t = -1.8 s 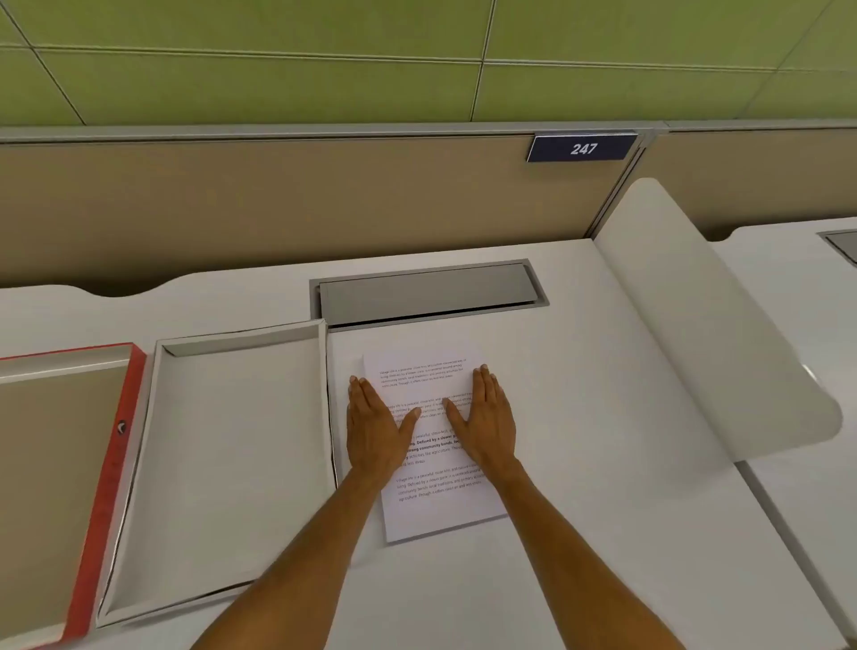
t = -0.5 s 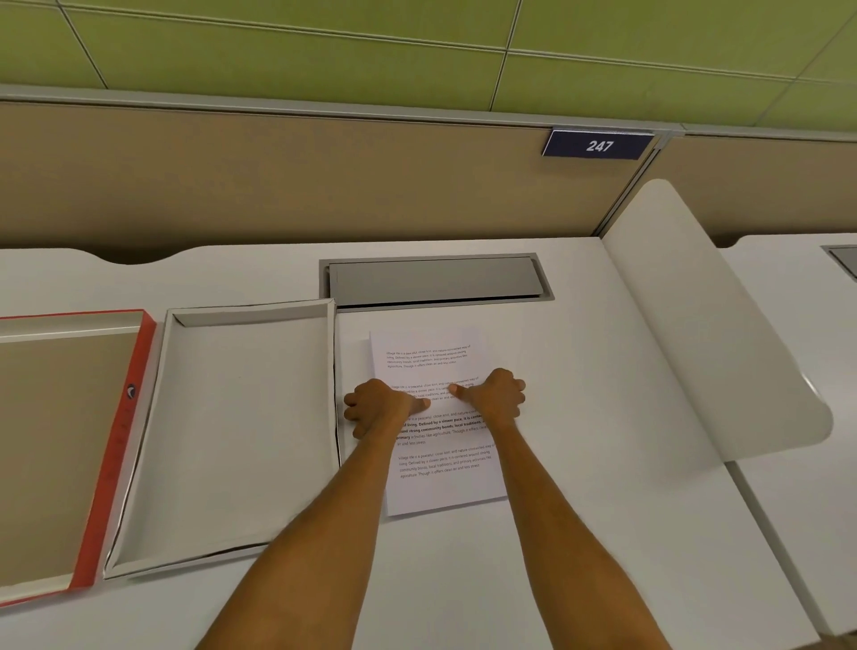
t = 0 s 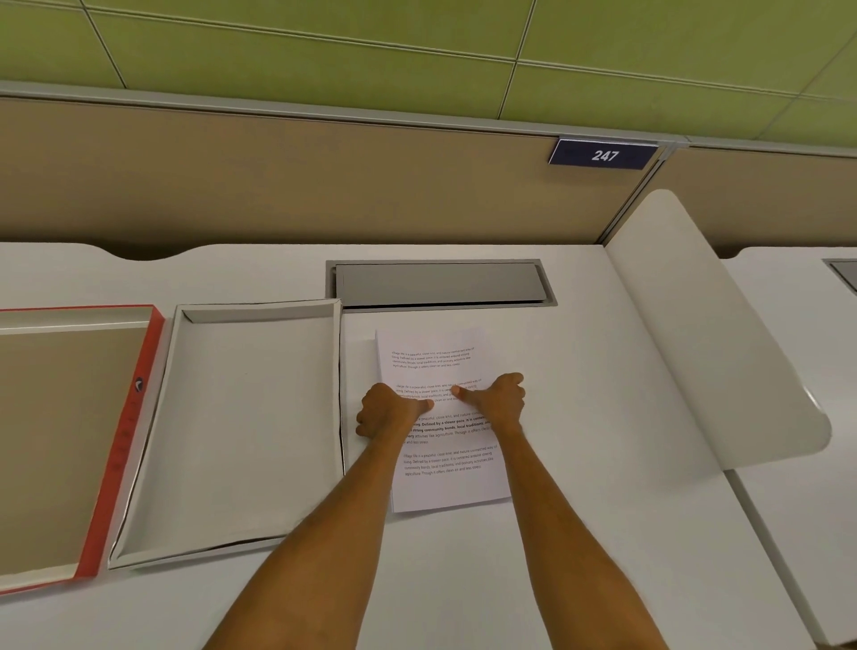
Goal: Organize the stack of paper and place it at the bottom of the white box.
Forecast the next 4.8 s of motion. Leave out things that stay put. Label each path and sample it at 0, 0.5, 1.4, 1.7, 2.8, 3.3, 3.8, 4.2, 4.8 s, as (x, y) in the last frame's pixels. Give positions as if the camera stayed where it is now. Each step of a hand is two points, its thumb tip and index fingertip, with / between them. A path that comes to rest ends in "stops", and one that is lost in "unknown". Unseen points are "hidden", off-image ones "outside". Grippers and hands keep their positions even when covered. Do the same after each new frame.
stack of printed paper: (442, 414) (443, 410) (479, 372) (479, 375) (442, 380) (358, 401) (255, 414) (244, 414) (250, 407)
left hand: (432, 400)/(396, 400) (434, 401)/(403, 402) (455, 378)/(424, 363) (452, 387)/(421, 361) (426, 365)/(389, 353) (340, 383)/(314, 376) (239, 400)/(214, 393) (225, 405)/(203, 393) (232, 400)/(213, 390)
right hand: (452, 389)/(501, 383) (445, 400)/(488, 394) (478, 377)/(541, 368) (478, 386)/(541, 371) (460, 366)/(504, 360) (373, 384)/(420, 375) (271, 396)/(326, 384) (259, 394)/(307, 381) (265, 390)/(310, 377)

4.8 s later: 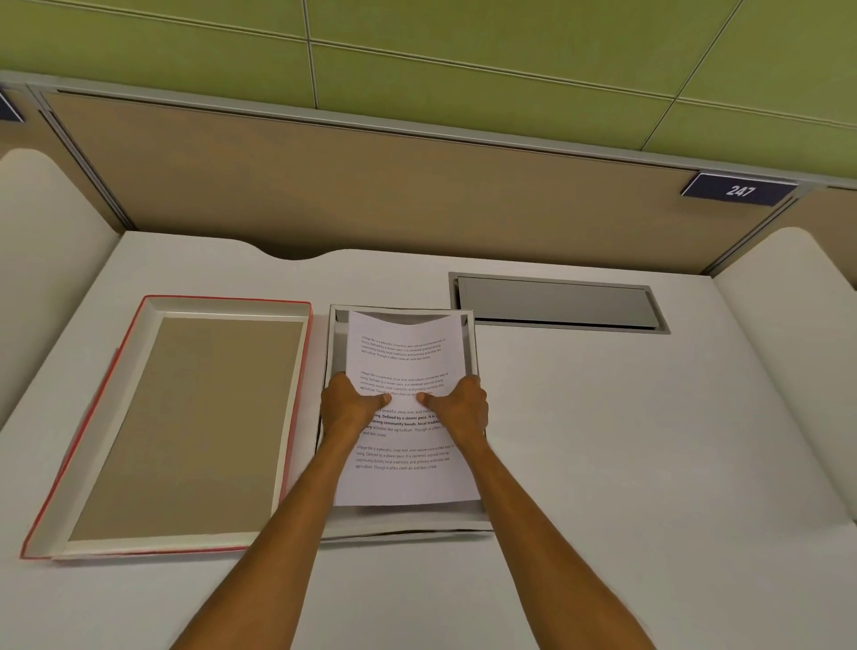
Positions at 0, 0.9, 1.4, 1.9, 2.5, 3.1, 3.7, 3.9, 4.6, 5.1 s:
left hand: (390, 398)/(368, 386) (388, 402)/(366, 391) (389, 405)/(354, 383) (392, 405)/(351, 380) (389, 407)/(353, 389) (383, 400)/(372, 413) (399, 457)/(403, 462) (402, 459)/(405, 464) (397, 454)/(402, 466) (341, 431)/(335, 424)
right hand: (419, 392)/(454, 383) (420, 397)/(453, 389) (421, 403)/(453, 386) (423, 405)/(459, 381) (422, 403)/(464, 382) (419, 365)/(450, 340) (397, 350)/(405, 322) (391, 353)/(398, 326) (391, 358)/(395, 328) (361, 350)/(376, 322)

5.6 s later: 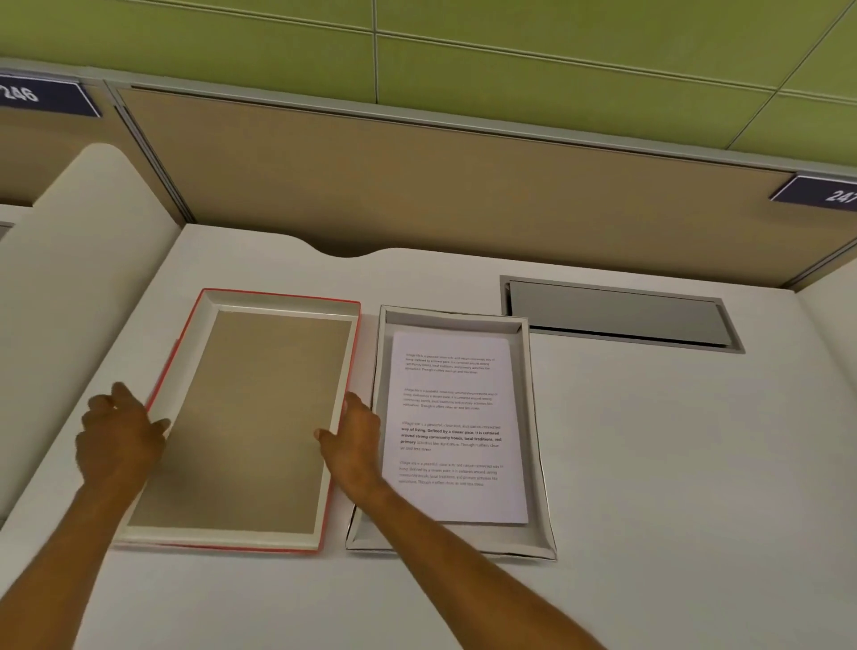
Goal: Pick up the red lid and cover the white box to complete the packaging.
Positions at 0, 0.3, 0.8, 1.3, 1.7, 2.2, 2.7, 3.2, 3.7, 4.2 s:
red box lid: (250, 413) (253, 415) (218, 396) (257, 402) (296, 380) (440, 415) (460, 425) (457, 423) (456, 430) (455, 430)
left hand: (163, 434)/(118, 407) (148, 443)/(133, 432) (116, 382)/(89, 372) (213, 378)/(174, 347) (249, 376)/(275, 405) (337, 386)/(349, 366) (377, 411)/(362, 380) (378, 410)/(361, 380) (407, 408)/(377, 370) (432, 410)/(404, 370)
right hand: (316, 433)/(327, 404) (334, 442)/(331, 415) (225, 384)/(259, 357) (235, 347)/(241, 348) (344, 329)/(333, 328) (563, 369)/(531, 396) (560, 420)/(545, 417) (554, 417)/(541, 419) (525, 411)/(547, 381) (490, 420)/(517, 382)

